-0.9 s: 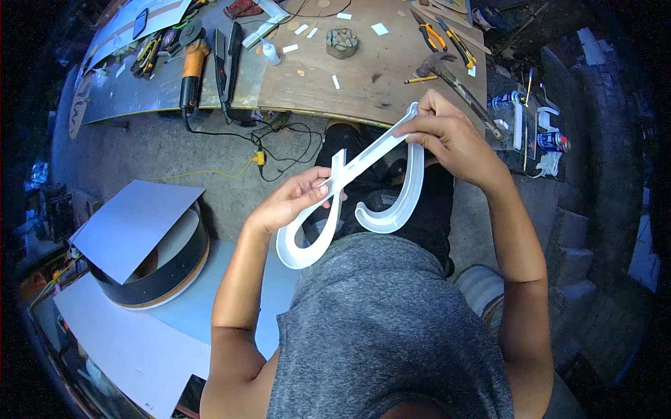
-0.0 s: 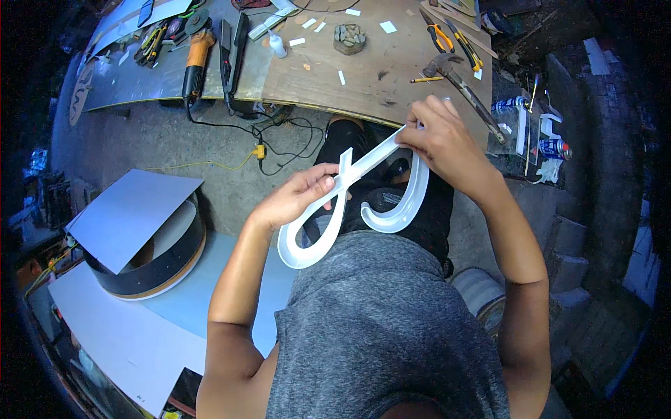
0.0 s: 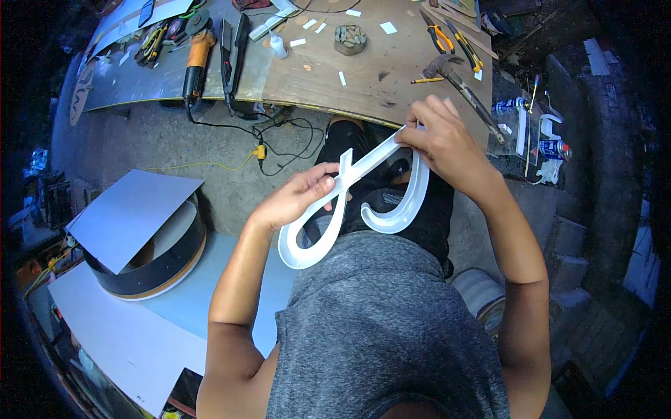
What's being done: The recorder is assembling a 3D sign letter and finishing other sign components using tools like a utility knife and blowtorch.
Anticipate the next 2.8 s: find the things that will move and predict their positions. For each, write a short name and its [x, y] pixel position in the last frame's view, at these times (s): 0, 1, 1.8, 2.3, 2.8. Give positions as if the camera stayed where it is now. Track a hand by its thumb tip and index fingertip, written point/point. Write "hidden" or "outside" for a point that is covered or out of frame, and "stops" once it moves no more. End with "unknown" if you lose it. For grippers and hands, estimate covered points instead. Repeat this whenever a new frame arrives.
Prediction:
white 3D script sign letter: [360, 169] [390, 149] [378, 146] [383, 142] [399, 136]
left hand: [336, 180]/[346, 168] [379, 165]/[379, 158] [371, 157]/[372, 157] stops
right hand: [413, 145]/[408, 137] [407, 150]/[407, 135] [226, 387]/[201, 401] [199, 362]/[177, 352] [203, 267]/[153, 268]

